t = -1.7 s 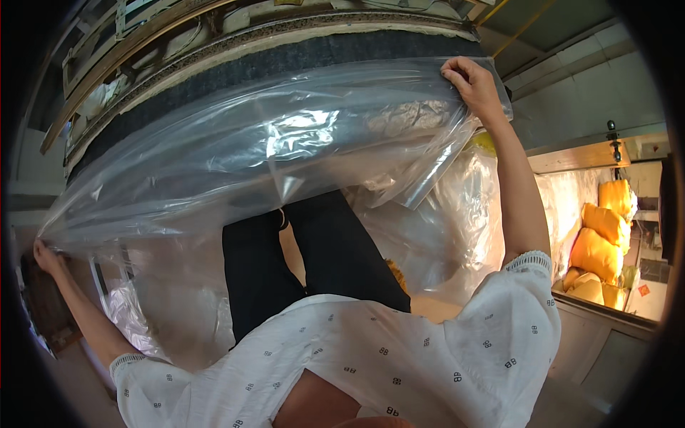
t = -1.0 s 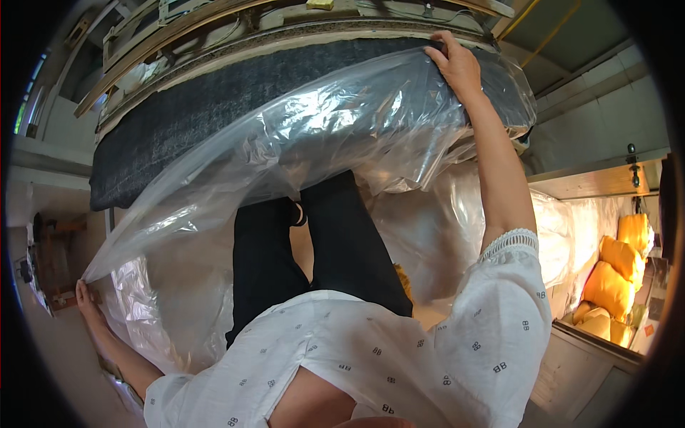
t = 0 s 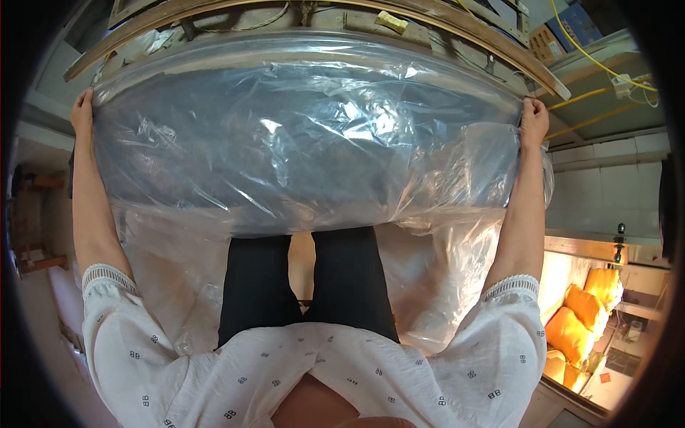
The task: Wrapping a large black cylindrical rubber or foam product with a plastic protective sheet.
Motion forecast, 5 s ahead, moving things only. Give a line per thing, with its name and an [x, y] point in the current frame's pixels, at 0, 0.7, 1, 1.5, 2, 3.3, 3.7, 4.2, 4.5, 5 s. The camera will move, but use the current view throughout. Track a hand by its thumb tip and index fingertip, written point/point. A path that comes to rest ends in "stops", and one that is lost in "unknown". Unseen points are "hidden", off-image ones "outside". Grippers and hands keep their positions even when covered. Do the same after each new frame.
clear plastic sheet: [316, 139] [316, 141] [322, 141] [358, 177] [414, 196] [341, 222] [341, 233] [329, 239] [305, 159] [305, 141]
left hand: [89, 89]/[87, 91] [80, 98]/[85, 100] [52, 126]/[55, 126] [250, 102]/[244, 87] [311, 128]/[302, 122] [108, 222]/[103, 220] [112, 236]/[107, 235] [133, 256]/[131, 250] [90, 132]/[97, 123] [155, 54]/[153, 58]
right hand: [525, 99]/[527, 101] [546, 105]/[541, 114] [535, 123]/[533, 128] [427, 257]/[456, 243] [549, 199]/[542, 197] [483, 150]/[494, 131] [479, 162]/[482, 149] [484, 133]/[485, 126] [502, 83]/[502, 83] [485, 75]/[489, 78]

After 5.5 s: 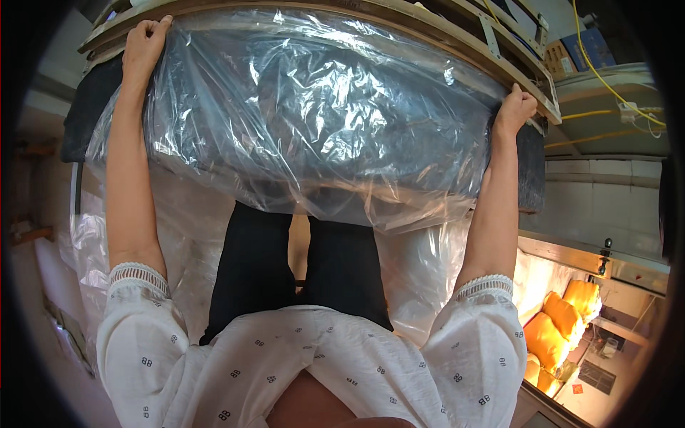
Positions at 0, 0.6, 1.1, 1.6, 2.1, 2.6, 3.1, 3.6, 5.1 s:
clear plastic sheet: [316, 118] [310, 127] [306, 128] [234, 157] [275, 168] [330, 148] [329, 140] [329, 133] [327, 103]
left hand: [171, 17]/[159, 30] [122, 70]/[115, 63] [357, 235]/[364, 233] [51, 249]/[35, 219] [207, 389]/[287, 352] [64, 90]/[65, 91] [58, 121]/[54, 124] [213, 50]/[217, 34] [448, 298]/[453, 292]
right hand: [513, 84]/[517, 94] [496, 115]/[494, 114] [516, 139]/[514, 140] [457, 291]/[435, 288] [411, 264]/[403, 261] [573, 221]/[574, 211] [515, 147]/[536, 133] [539, 149]/[544, 142] [466, 301]/[466, 304]

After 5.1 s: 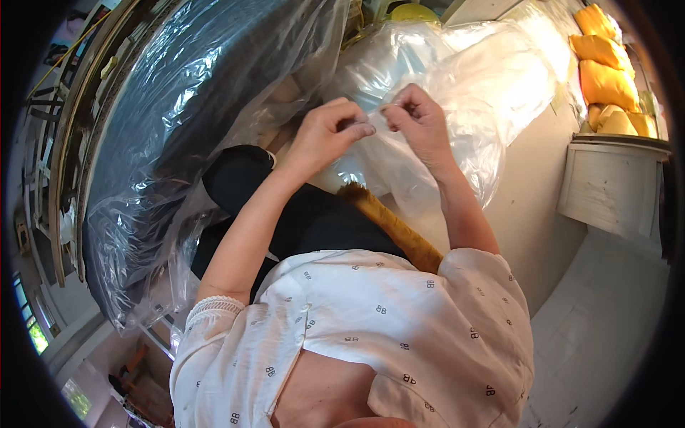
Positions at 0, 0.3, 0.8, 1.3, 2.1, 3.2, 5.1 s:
clear plastic sheet: [417, 150] [391, 133] [341, 192] [210, 254] [168, 275] [166, 254] [200, 237]
left hand: [364, 132]/[363, 121] [308, 97]/[305, 90] [235, 219]/[219, 189] [115, 325]/[121, 319] [141, 298]/[137, 298] [80, 222]/[81, 219] [87, 281]/[88, 278]
right hand: [384, 113]/[393, 115] [420, 104]/[421, 109] [352, 141]/[332, 124] [424, 134]/[426, 133] [138, 220]/[114, 202] [127, 217]/[101, 203] outside

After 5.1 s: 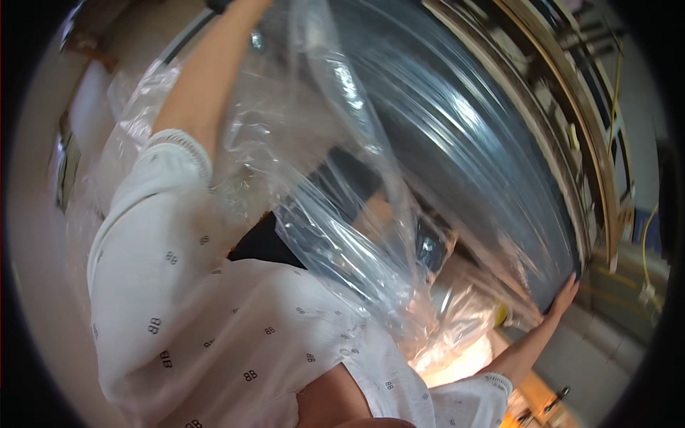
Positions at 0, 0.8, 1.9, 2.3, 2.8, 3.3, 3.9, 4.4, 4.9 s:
clear plastic sheet: [359, 182] [344, 144] [438, 241] [431, 223] [427, 223] [418, 219] [390, 207] [404, 223] [423, 213]
right hand: [574, 274]/[576, 273] [357, 25]/[363, 18] [546, 348]/[549, 347] [542, 296]/[555, 287] [539, 293]/[548, 288] [548, 290]/[551, 290] [487, 280]/[491, 272] [525, 309]/[521, 306] [547, 266]/[548, 266]

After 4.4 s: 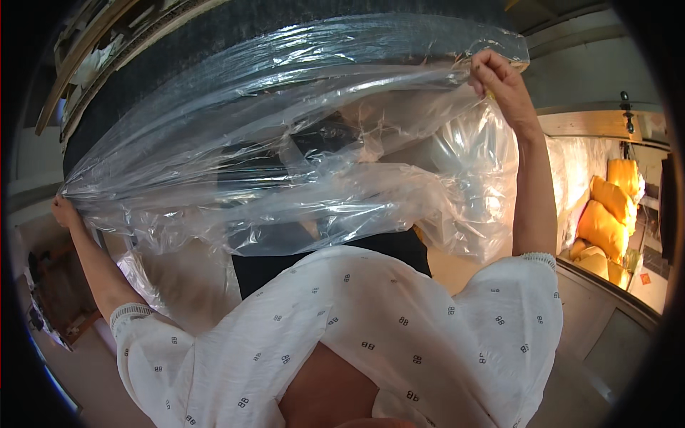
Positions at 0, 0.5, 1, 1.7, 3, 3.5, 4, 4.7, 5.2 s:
clear plastic sheet: [300, 155] [293, 134] [229, 135] [239, 98] [310, 99] [352, 94] [356, 77] [314, 97] [315, 103]
left hand: [57, 197]/[57, 202] [45, 251]/[46, 246] [42, 198]/[47, 195] [64, 126]/[66, 119] [93, 102]/[93, 94] [158, 77]/[155, 85] [144, 97]/[139, 101] [84, 167]/[82, 164] [91, 230]/[88, 231]
right hand: [470, 70]/[465, 73] [436, 18]/[441, 18] outside outside [440, 36]/[446, 12] [493, 43]/[498, 31] outside [453, 18]/[460, 6] [432, 5]/[431, 0]

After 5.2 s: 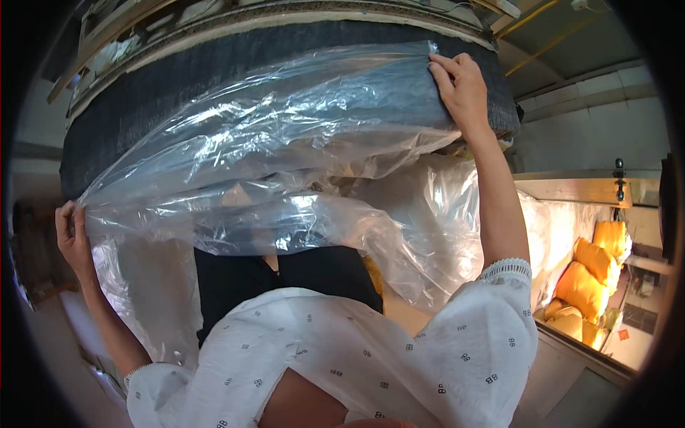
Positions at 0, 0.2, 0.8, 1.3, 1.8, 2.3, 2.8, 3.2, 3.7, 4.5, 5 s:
clear plastic sheet: [294, 155] [290, 156] [240, 155] [258, 120] [254, 126] [243, 134] [235, 142] [231, 134] [197, 169] [179, 184] [169, 185]
left hand: [79, 211]/[77, 210] [92, 232]/[88, 232] [56, 156]/[63, 150] [113, 70]/[114, 67] [113, 72]/[110, 83] [90, 94]/[94, 97] [212, 37]/[215, 19] [165, 228]/[150, 225] [142, 250]/[136, 244] [269, 267]/[273, 259] [172, 224]/[151, 209]
right hand: [435, 68]/[435, 62] [426, 51]/[430, 49] outside [447, 16]/[449, 19] [456, 19]/[469, 27] [442, 31]/[447, 34] [322, 59]/[302, 41] [340, 71]/[333, 38] [233, 224]/[225, 199] [202, 209]/[191, 178] [195, 230]/[174, 211]

